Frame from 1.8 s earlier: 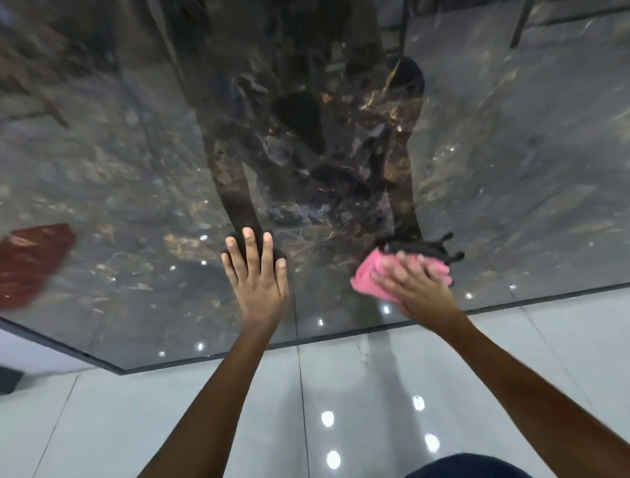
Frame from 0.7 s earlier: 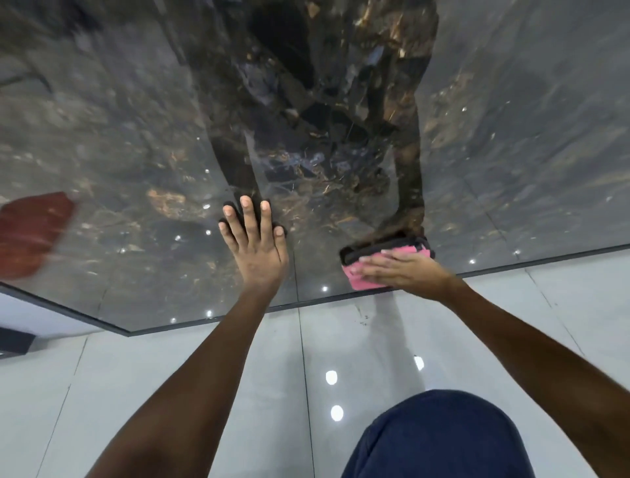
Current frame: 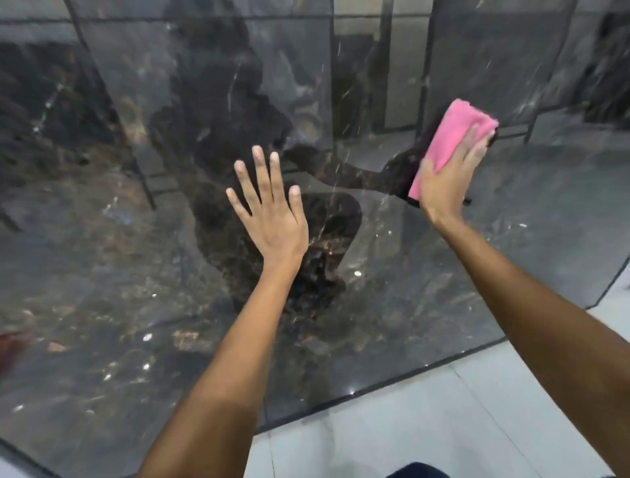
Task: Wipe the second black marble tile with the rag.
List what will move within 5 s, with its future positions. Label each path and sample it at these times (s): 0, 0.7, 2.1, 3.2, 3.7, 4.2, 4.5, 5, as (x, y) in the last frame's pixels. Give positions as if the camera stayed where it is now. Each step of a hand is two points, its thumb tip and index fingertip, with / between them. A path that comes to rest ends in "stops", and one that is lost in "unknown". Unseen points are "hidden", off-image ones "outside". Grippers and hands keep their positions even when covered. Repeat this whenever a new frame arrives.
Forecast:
pink rag with black trim: (453, 148) (430, 112) (365, 231) (362, 341) (411, 346) (349, 382) (394, 370) (419, 247)
left hand: (291, 183)/(265, 154) (318, 99)/(297, 58) (307, 211)/(283, 189) (308, 307)/(297, 287) (314, 319)/(302, 302) (314, 326)/(304, 309) (314, 325)/(304, 308) (369, 214)/(355, 195)
right hand: (425, 164)/(475, 130) (428, 154)/(421, 107) (378, 259)/(352, 243) (373, 337)/(344, 347) (419, 343)/(386, 345) (352, 388)/(326, 398) (399, 378)/(383, 377) (425, 257)/(402, 248)

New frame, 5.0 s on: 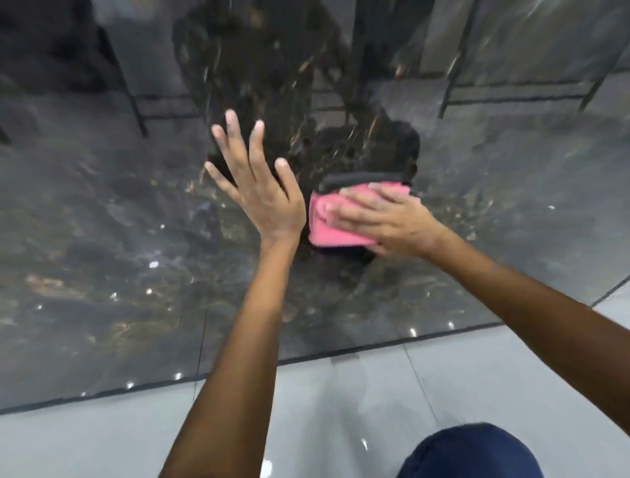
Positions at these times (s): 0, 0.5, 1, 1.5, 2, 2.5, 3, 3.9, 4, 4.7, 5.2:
pink rag with black trim: (356, 214) (557, 35) outside (458, 52) (468, 93) (421, 187) (428, 198) (397, 302) (385, 276) (401, 298) (546, 107)
left hand: (276, 158)/(255, 127) (320, 22)/outside (318, 27)/outside (313, 25)/outside (313, 53)/outside (330, 161)/(302, 126) (321, 218)/(307, 189) (313, 275)/(301, 255) (313, 275)/(301, 256) (331, 268)/(306, 251) (415, 129)/(392, 101)
right hand: (364, 227)/(331, 212) (533, 48)/outside outside (467, 68)/outside (463, 128)/(450, 75) (431, 185)/(401, 162) (423, 213)/(409, 186) (399, 300)/(372, 296) (384, 290)/(363, 280) (402, 300)/(378, 297) (527, 138)/(540, 85)

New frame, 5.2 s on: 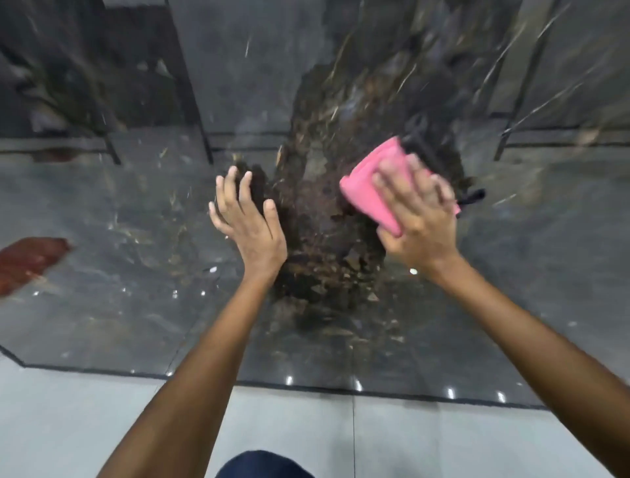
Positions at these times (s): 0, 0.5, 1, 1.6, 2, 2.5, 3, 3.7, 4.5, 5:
pink rag with black trim: (396, 185) outside (526, 24) (377, 153) (447, 176) (396, 218) (416, 258) (329, 345) (331, 383) (397, 316)
left hand: (267, 197)/(247, 174) (292, 82)/(265, 37) (275, 154)/(254, 117) (281, 200)/(261, 166) (284, 222)/(266, 192) (282, 269)/(275, 243) (289, 280)/(277, 255) (290, 305)/(281, 283) (293, 323)/(287, 305) (315, 274)/(306, 253)
right hand: (388, 211)/(379, 167) outside (496, 78)/outside (371, 174)/(361, 133) (437, 199)/(437, 159) (378, 243)/(371, 214) (406, 274)/(403, 249) (334, 353)/(308, 349) (336, 398)/(315, 385) (396, 331)/(365, 313)

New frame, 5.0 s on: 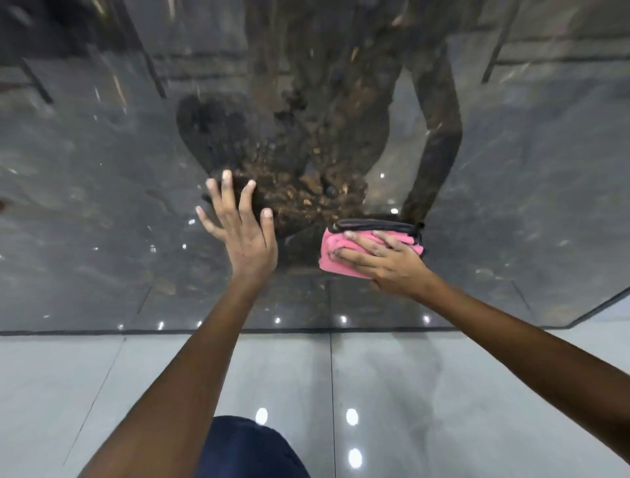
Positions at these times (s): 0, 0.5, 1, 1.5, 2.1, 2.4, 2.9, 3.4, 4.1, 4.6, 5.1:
pink rag with black trim: (370, 248) outside outside (460, 127) (510, 88) (394, 217) (460, 233) (384, 284) (361, 289) (438, 311) outside
left hand: (267, 203)/(252, 178) outside outside (315, 42)/outside (318, 82)/(294, 20) (314, 94)/(292, 33) (319, 182)/(308, 141) (318, 223)/(309, 191) (323, 248)/(313, 224) (332, 249)/(326, 222) outside
right hand: (369, 265)/(333, 248) outside outside (472, 122)/(437, 70) (479, 114)/(487, 55) (395, 224)/(356, 207) (442, 245)/(437, 207) (389, 292)/(353, 281) (355, 303)/(339, 288) (444, 319)/(407, 305) outside

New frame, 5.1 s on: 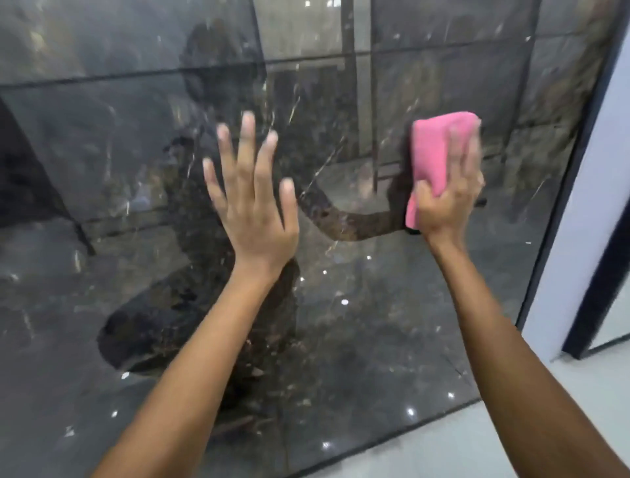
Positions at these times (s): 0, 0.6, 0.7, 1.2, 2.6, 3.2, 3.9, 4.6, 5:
pink rag with black trim: (441, 166) (490, 72) (363, 124) (527, 104) (381, 252) (369, 282) (378, 301) (382, 304) (417, 238)
left hand: (281, 165)/(264, 122) (272, 112)/(252, 60) (292, 100)/(272, 50) (355, 122)/(354, 69) (336, 197)/(321, 156) (336, 219)/(325, 179) (330, 277)/(329, 243) (333, 292)/(329, 262) (335, 296)/(325, 261)
right hand: (425, 180)/(463, 136) (442, 94)/(496, 39) (349, 161)/(345, 96) (486, 120)/(539, 82) (381, 265)/(369, 226) (373, 301)/(359, 270) (376, 321)/(356, 291) (387, 315)/(395, 273) (392, 277)/(396, 237)

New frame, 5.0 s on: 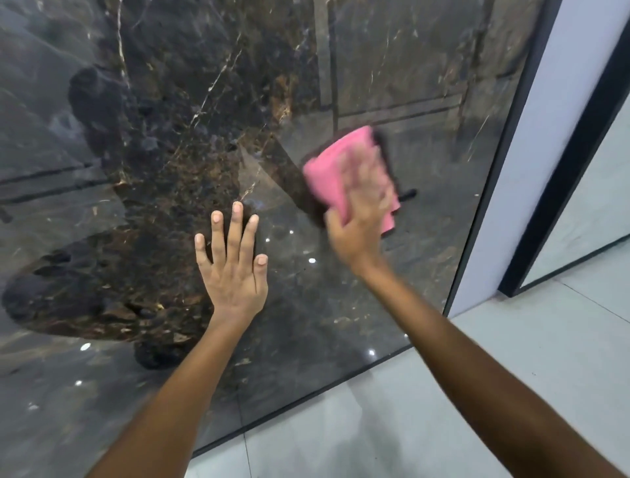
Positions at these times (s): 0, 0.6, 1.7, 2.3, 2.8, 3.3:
pink rag with black trim: (351, 180) (449, 227) (456, 236) (382, 225) (432, 249) (435, 260)
left hand: (255, 250)/(240, 209) (271, 258)/(252, 230) (274, 264)/(259, 237) (273, 297)/(262, 261) (298, 295)/(289, 271) (298, 295)/(289, 272)
right hand: (326, 226)/(326, 179) (431, 241)/(464, 228) (451, 236)/(479, 225) (366, 239)/(393, 199) (430, 256)/(455, 230) (426, 264)/(453, 248)

